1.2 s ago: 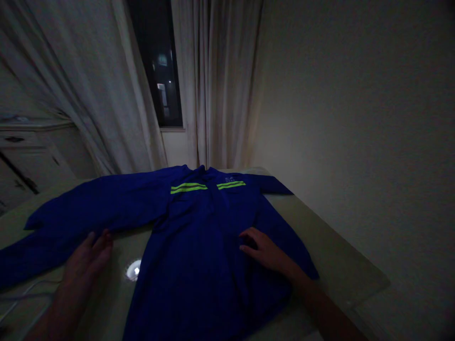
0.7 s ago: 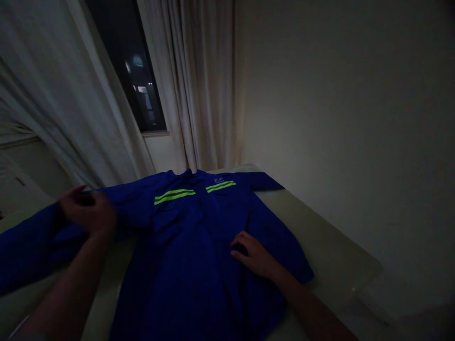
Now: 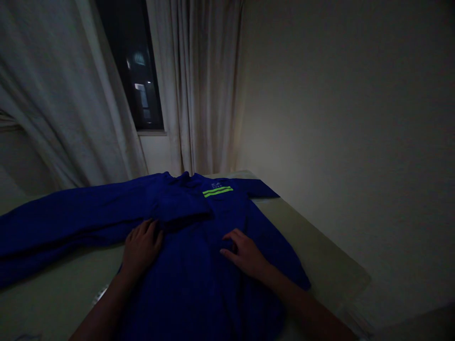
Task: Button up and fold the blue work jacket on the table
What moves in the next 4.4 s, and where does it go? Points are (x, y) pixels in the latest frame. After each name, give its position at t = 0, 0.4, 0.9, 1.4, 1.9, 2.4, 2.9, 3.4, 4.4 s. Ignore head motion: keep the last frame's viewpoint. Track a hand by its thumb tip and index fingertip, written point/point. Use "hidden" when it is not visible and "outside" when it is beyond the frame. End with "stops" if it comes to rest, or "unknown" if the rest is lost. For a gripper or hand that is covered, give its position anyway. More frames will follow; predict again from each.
blue short-sleeved work jacket with green stripes: (203, 251) (201, 250) (205, 249) (205, 242) (206, 244) (208, 244) (207, 248) (202, 243) (201, 241)
left hand: (161, 228)/(157, 220) (158, 228)/(153, 217) (155, 227)/(148, 216) (154, 231)/(148, 216) (152, 228)/(137, 218) (156, 223)/(128, 214) (154, 223)/(136, 216) (153, 224)/(136, 216) (154, 229)/(141, 217)
right hand: (220, 250)/(222, 240) (186, 203)/(183, 203) (266, 188)/(269, 188) unknown

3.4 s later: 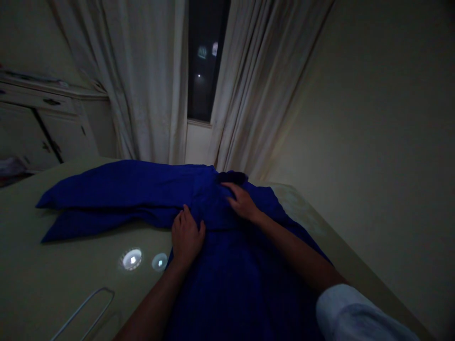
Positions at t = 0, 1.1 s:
blue short-sleeved work jacket with green stripes: (242, 258) (235, 250)

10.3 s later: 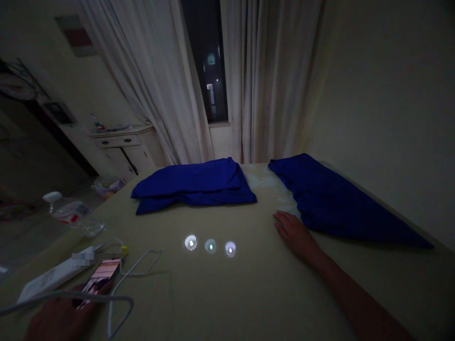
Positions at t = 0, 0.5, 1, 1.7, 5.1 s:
blue long-sleeved work jacket with green stripes: (191, 180) (191, 180) (191, 180) (186, 181) (246, 239)
right hand: (277, 224)/(272, 216) (277, 224)/(272, 216) (278, 224)/(272, 216) (277, 225)/(273, 218) (239, 192)/(240, 188)

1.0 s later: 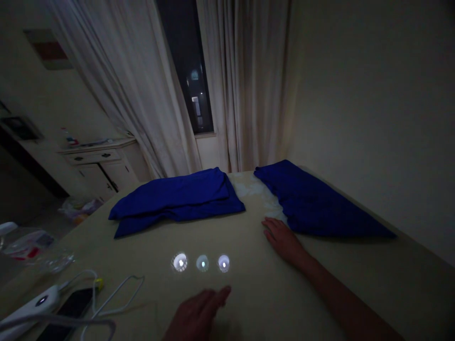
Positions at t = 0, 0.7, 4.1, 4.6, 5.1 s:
blue long-sleeved work jacket with green stripes: (174, 193) (172, 196) (235, 251) (233, 261) (243, 258)
left hand: (208, 318)/(230, 292) (210, 199)/(210, 193) (221, 287)/(227, 263) stops
right hand: (266, 231)/(260, 224) (265, 232)/(261, 226) (227, 202)/(228, 198) (327, 158)/(334, 151) (249, 192)/(251, 188)

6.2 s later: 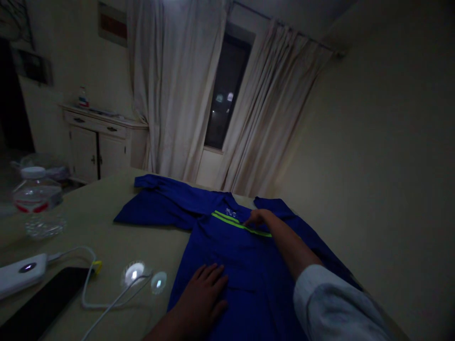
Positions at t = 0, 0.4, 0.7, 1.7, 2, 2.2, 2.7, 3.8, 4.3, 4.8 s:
blue long-sleeved work jacket with green stripes: (238, 267) (241, 271) (251, 282) (257, 282) (261, 276) (259, 268) (260, 270) (262, 272) (261, 272) (257, 272)
left hand: (225, 304)/(231, 278) (226, 304)/(231, 278) (225, 302)/(229, 278) (226, 276)/(223, 270) (261, 242)/(257, 248) (262, 240)/(258, 245) (259, 243)/(265, 238) (262, 243)/(269, 241) (261, 244)/(268, 241) (262, 243)/(258, 244)
right hand: (246, 214)/(249, 211) (254, 195)/(252, 189) (253, 245)/(254, 232) (261, 253)/(261, 249) (264, 254)/(260, 247) (264, 253)/(260, 246) (264, 253)/(262, 246) (265, 251)/(265, 249) (265, 250)/(264, 249) (264, 251)/(262, 247)

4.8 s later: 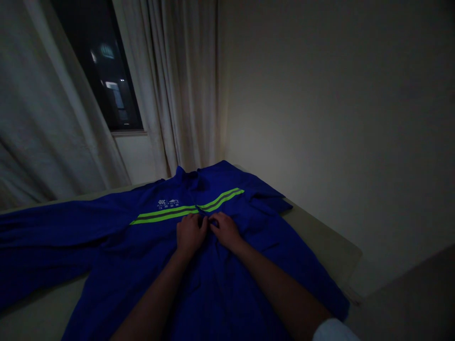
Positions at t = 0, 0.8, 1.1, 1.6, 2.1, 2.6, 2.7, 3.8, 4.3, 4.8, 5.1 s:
blue long-sleeved work jacket with green stripes: (208, 251) (211, 251) (210, 251) (210, 251) (211, 251) (211, 250) (211, 250) (207, 254) (206, 254) (205, 256) (200, 258)
left hand: (206, 218)/(203, 221) (206, 220)/(211, 219) (204, 222)/(211, 218) (204, 223)/(213, 218) (204, 224)/(212, 217) (203, 224)/(211, 216) (203, 224)/(211, 216) (204, 226)/(213, 216) (201, 225)/(211, 213) (208, 221)/(213, 209) (213, 221)/(208, 234)
right hand: (210, 225)/(208, 222) (211, 225)/(209, 222) (211, 224)/(210, 221) (211, 223)/(211, 221) (211, 222)/(211, 222) (210, 222)/(210, 222) (210, 222)/(210, 222) (211, 222)/(210, 222) (212, 220)/(210, 220) (216, 215)/(215, 215) (209, 264)/(210, 253)

